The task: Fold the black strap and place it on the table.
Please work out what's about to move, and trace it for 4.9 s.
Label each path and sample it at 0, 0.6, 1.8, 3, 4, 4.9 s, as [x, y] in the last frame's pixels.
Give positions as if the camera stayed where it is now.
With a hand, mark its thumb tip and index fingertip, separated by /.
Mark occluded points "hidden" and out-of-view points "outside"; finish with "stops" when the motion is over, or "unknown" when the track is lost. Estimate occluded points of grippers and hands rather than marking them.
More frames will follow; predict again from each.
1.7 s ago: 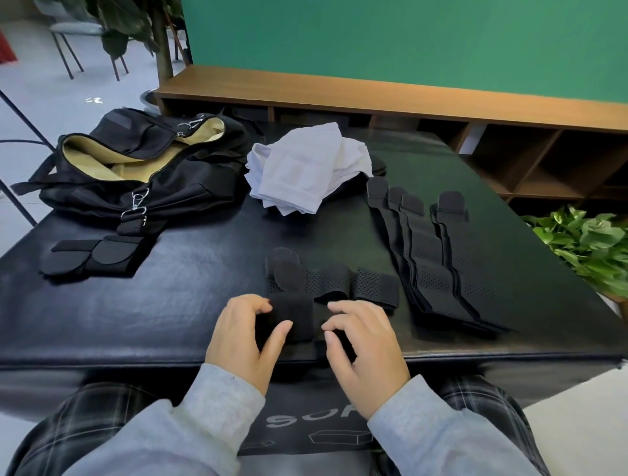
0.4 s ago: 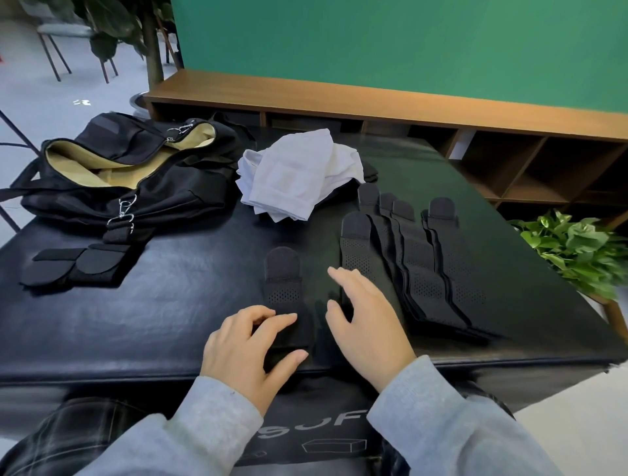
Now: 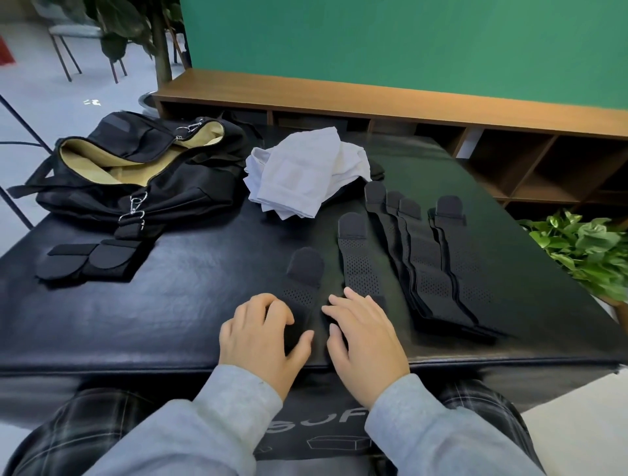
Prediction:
black perforated strap: [298, 292] [295, 310] [272, 316] [181, 296] [152, 252] [160, 257]
left hand: [309, 341]/[287, 327] [283, 333]/[266, 319] [288, 317]/[272, 271] [198, 297]/[190, 265] [188, 272]/[163, 238] [303, 331]/[300, 302]
right hand: [333, 325]/[321, 312] [326, 307]/[326, 298] [295, 321]/[269, 291] [221, 308]/[211, 302] [238, 302]/[215, 306] [363, 319]/[368, 281]

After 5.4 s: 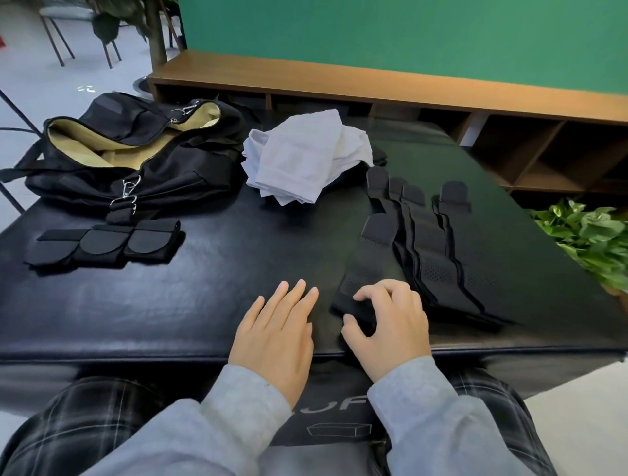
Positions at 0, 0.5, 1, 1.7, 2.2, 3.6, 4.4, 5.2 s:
black perforated strap: [367, 272] [341, 284] [325, 281] [325, 291] [327, 288] [330, 279] [330, 282] [315, 294]
left hand: [302, 324]/[308, 291] [318, 329]/[311, 290] [289, 322]/[306, 308] [327, 370]/[303, 339] [297, 323]/[300, 318] [302, 295]/[292, 284] [328, 315]/[302, 300] [257, 314]/[269, 299]
right hand: [342, 316]/[353, 300] [330, 319]/[333, 307] [323, 328]/[314, 304] [331, 320]/[328, 280] [339, 307]/[332, 283] [323, 324]/[331, 299] [331, 321]/[330, 296] [347, 308]/[374, 271]

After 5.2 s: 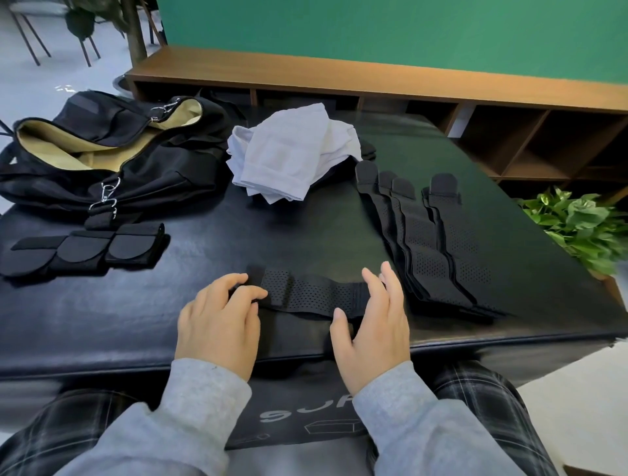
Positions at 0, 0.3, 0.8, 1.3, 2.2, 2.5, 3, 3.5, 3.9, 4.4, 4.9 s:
black perforated strap: [306, 293] [311, 292] [295, 289] [296, 293] [299, 303] [304, 308] [311, 300] [303, 304] [257, 312] [160, 260] [28, 235]
left hand: [247, 316]/[260, 300] [264, 314]/[265, 298] [264, 313]/[267, 299] [263, 316]/[267, 301] [279, 298]/[263, 298] [267, 301]/[270, 278] [314, 328]/[303, 311] [307, 328]/[299, 309] [266, 317]/[252, 299] [169, 272]/[143, 259] [38, 237]/outside
right hand: [339, 307]/[365, 268] [348, 305]/[378, 265] [316, 326]/[320, 280] [320, 318]/[327, 287] [314, 315]/[329, 285] [311, 322]/[336, 277] [313, 328]/[341, 285] [315, 333]/[295, 302] [274, 333]/[284, 301] [238, 314]/[227, 269] [244, 314]/[243, 290]

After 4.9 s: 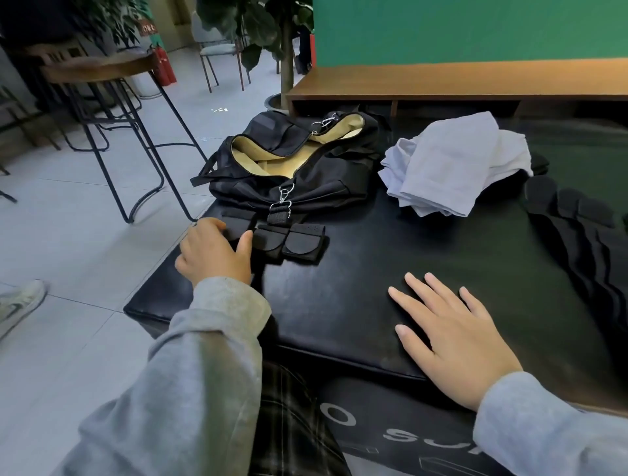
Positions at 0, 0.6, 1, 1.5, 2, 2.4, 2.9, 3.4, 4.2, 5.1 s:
black perforated strap: [614, 263] [614, 263] [614, 263] [614, 263] outside outside [540, 304] [518, 309] [511, 310] [492, 296]
black perforated strap: [587, 250] [587, 250] [587, 250] [587, 250] [597, 271] [608, 276] [619, 302] [612, 309] outside outside
black perforated strap: [557, 232] [557, 232] [557, 232] [557, 232] [562, 237] [570, 242] [581, 242] [580, 244] [577, 236] [577, 236]
left hand: [243, 228]/[219, 226] [345, 278]/[323, 260] [482, 348]/[460, 316] [483, 373]/[482, 347] [481, 381]/[489, 360] [482, 383]/[492, 365] [503, 391]/[505, 339] [497, 383]/[504, 358] [496, 365]/[494, 358] [469, 344]/[476, 330]
right hand: [402, 326]/[394, 301] [436, 312]/[421, 290] outside/[625, 348] outside outside/[624, 348] outside/[615, 346] [538, 389]/[525, 358] [538, 386]/[517, 356] [536, 369]/[555, 358] [521, 372]/[522, 333]

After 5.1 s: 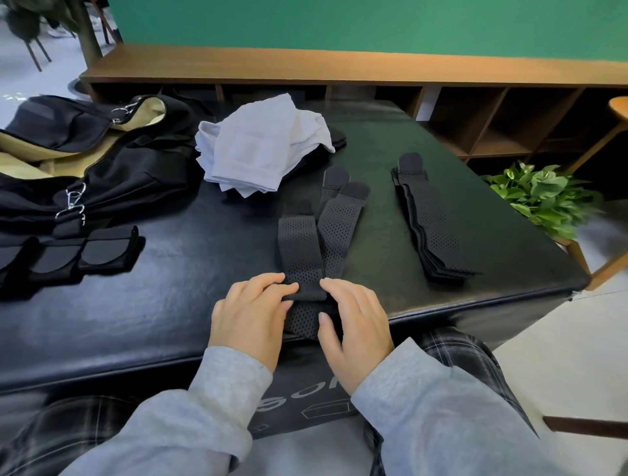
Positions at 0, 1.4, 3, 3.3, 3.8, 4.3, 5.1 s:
black perforated strap: [300, 255] [276, 259] [192, 227] [245, 265] [235, 288] [178, 282] [233, 337]
white fabric sleeve: [253, 143] [253, 143] [245, 155] [236, 164] [236, 164] [232, 181] [240, 180]
left hand: [286, 302]/[293, 288] [235, 285]/[232, 276] [137, 176]/[100, 132] [224, 242]/[199, 193] [250, 277]/[245, 275] [158, 262]/[167, 251] [209, 291]/[215, 268]
right hand: [322, 311]/[321, 279] [321, 313]/[314, 298] [310, 319]/[311, 289] [301, 311]/[300, 266] [266, 307]/[259, 310] [263, 264]/[234, 241] [254, 344]/[252, 309]

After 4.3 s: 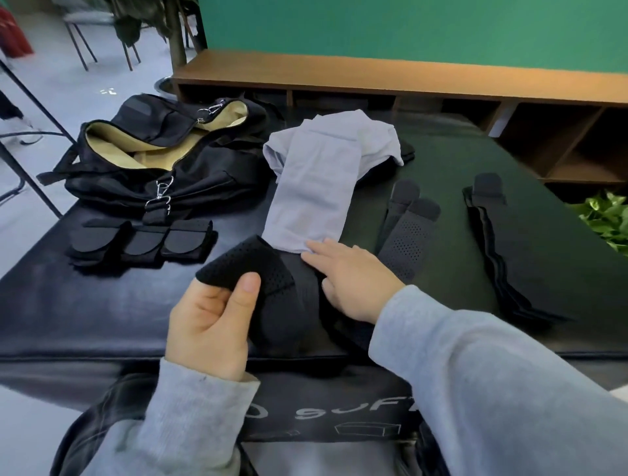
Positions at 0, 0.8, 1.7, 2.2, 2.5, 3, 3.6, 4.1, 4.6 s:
black perforated strap: [267, 288] [301, 347] [339, 328] [339, 350] [337, 356] [324, 331] [333, 321] [325, 320] [309, 308]
left hand: [256, 267]/[260, 255] [281, 296]/[294, 275] [331, 324]/[328, 280] [330, 325]/[340, 297] [322, 319]/[335, 289] [318, 323]/[312, 277] [322, 312]/[327, 280] [321, 329]/[318, 269] [310, 316]/[317, 280]
right hand: [327, 274]/[300, 247] [320, 358]/[326, 322] [349, 315]/[344, 308] [359, 308]/[345, 297] [359, 315]/[344, 316] [361, 325]/[334, 307] [349, 328]/[345, 325] [332, 337]/[345, 308] [334, 307]/[336, 286]

